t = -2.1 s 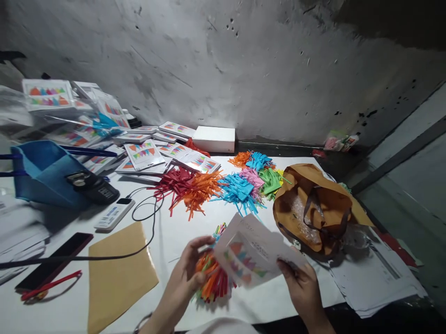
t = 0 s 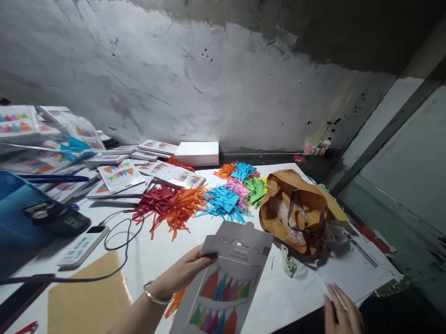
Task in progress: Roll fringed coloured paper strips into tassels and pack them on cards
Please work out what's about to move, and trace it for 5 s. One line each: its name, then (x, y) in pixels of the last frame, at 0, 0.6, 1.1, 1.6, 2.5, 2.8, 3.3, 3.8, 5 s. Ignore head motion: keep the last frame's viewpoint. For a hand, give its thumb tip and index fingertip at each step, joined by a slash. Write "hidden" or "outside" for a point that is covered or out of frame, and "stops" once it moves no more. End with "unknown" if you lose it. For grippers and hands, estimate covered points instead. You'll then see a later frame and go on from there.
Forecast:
printed white card package: (224, 283) (219, 304) (230, 281) (245, 265) (221, 292) (222, 312) (224, 315) (231, 287) (237, 287)
left hand: (217, 258)/(224, 247) (205, 301)/(218, 286) (217, 262)/(225, 252) (241, 279)/(243, 251) (207, 286)/(213, 285) (211, 298)/(216, 277) (226, 326)/(228, 287) (219, 283)/(216, 266) (214, 269)/(222, 256)
right hand: (324, 299)/(325, 289) (248, 266)/(242, 259) (316, 282)/(309, 281) unknown

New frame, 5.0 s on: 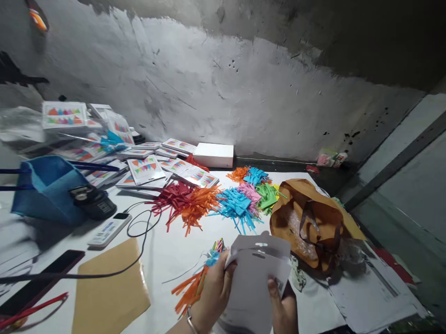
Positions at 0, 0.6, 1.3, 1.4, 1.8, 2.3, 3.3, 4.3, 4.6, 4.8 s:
printed white card package: (252, 288) (243, 286) (245, 295) (245, 295) (246, 296) (249, 299) (253, 302) (246, 311) (249, 316) (257, 314)
left hand: (233, 267)/(239, 255) (221, 259)/(226, 254) (221, 266)/(225, 260) (221, 266)/(224, 261) (222, 268)/(224, 261) (223, 272)/(224, 266) (223, 284)/(227, 280) (228, 277)/(236, 281) (228, 285)/(243, 298) (233, 284)/(246, 292)
right hand: (273, 276)/(270, 269) (267, 289)/(271, 277) (276, 285)/(278, 291) (276, 285)/(279, 294) (278, 282)/(276, 274) (280, 280)/(279, 288) (286, 283)/(286, 277) (282, 284)/(277, 277) (286, 291)/(278, 293) (291, 285)/(280, 288)

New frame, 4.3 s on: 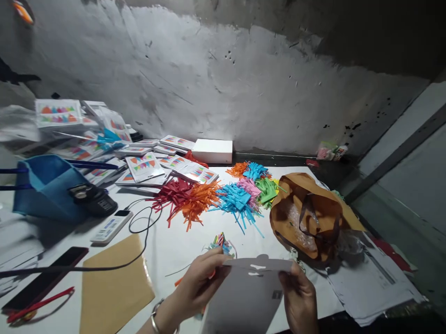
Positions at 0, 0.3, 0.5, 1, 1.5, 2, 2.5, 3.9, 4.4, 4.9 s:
printed white card package: (245, 301) (247, 305) (256, 303) (245, 294) (235, 296) (231, 294) (231, 293) (235, 283) (230, 298) (227, 310)
left hand: (227, 269)/(235, 272) (226, 276)/(242, 289) (232, 275)/(245, 283) (241, 265)/(258, 262) (246, 253)/(263, 250) (247, 248)/(263, 248) (253, 256)/(264, 254) (250, 255)/(258, 237) (252, 255)/(257, 244) (256, 263)/(257, 257)
right hand: (281, 275)/(277, 268) (285, 281)/(276, 283) (289, 275)/(279, 278) (263, 268)/(257, 253) (264, 258)/(255, 255) (266, 258)/(256, 253) (264, 264)/(258, 262) (267, 265)/(270, 268) (264, 274)/(267, 275) (257, 291)/(253, 281)

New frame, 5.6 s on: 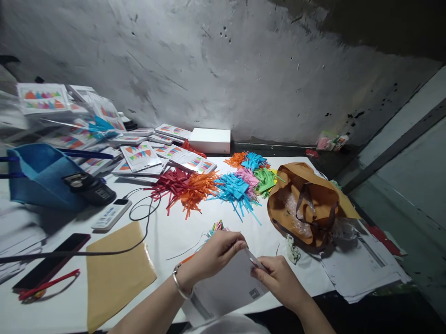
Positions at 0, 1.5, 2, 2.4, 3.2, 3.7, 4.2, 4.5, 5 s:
printed white card package: (224, 286) (113, 320) outside outside outside outside outside outside outside
glossy tan sticker sheet: (118, 271) (118, 271) (118, 271) (118, 271) (114, 273) (112, 274) (110, 272) (111, 269) (110, 267)
left hand: (246, 241)/(246, 253) (121, 288)/(135, 292) (67, 272)/(82, 274) (68, 313)/(62, 332) (90, 291)/(111, 280) (93, 285)/(111, 280) (92, 284)/(113, 277) (94, 278)/(113, 275) (97, 276)/(113, 277)

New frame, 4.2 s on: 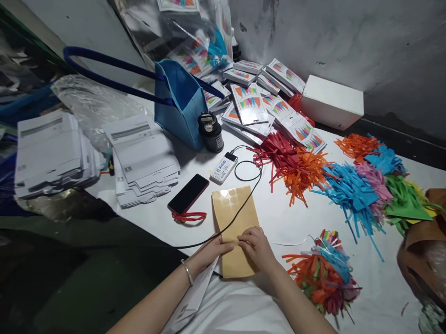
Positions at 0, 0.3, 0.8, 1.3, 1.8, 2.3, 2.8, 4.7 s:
printed white card package: (194, 297) (194, 298) (198, 300) (195, 309) (292, 319) outside outside hidden
multicoloured tassel bunch: (323, 273) (323, 273) (323, 273) (323, 273) (323, 273) (323, 273) (323, 273) (317, 264)
glossy tan sticker sheet: (236, 229) (237, 227) (237, 226) (256, 246) stops
left hand: (237, 246)/(243, 239) (237, 240)/(243, 237) (237, 237)/(242, 238) (219, 228)/(216, 224) (306, 266)/(300, 249) outside/(416, 324) outside unknown
right hand: (240, 241)/(236, 240) (241, 239)/(238, 241) (243, 242)/(240, 246) (225, 294)/(240, 240) (363, 275)/(368, 252) outside outside (323, 262)/(334, 247)

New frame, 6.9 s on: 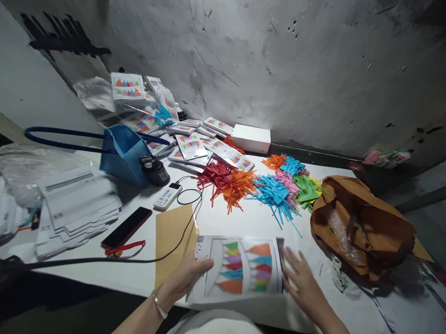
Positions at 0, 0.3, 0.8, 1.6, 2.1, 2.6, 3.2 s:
printed white card package: (238, 269) (254, 253) (251, 255) (243, 280) (243, 278) (245, 279) (247, 288)
left hand: (216, 263)/(222, 249) (231, 264)/(236, 251) (239, 286)/(241, 266) (229, 268)/(227, 250) (219, 271)/(222, 258) (227, 255)/(232, 257) (240, 262)/(242, 267)

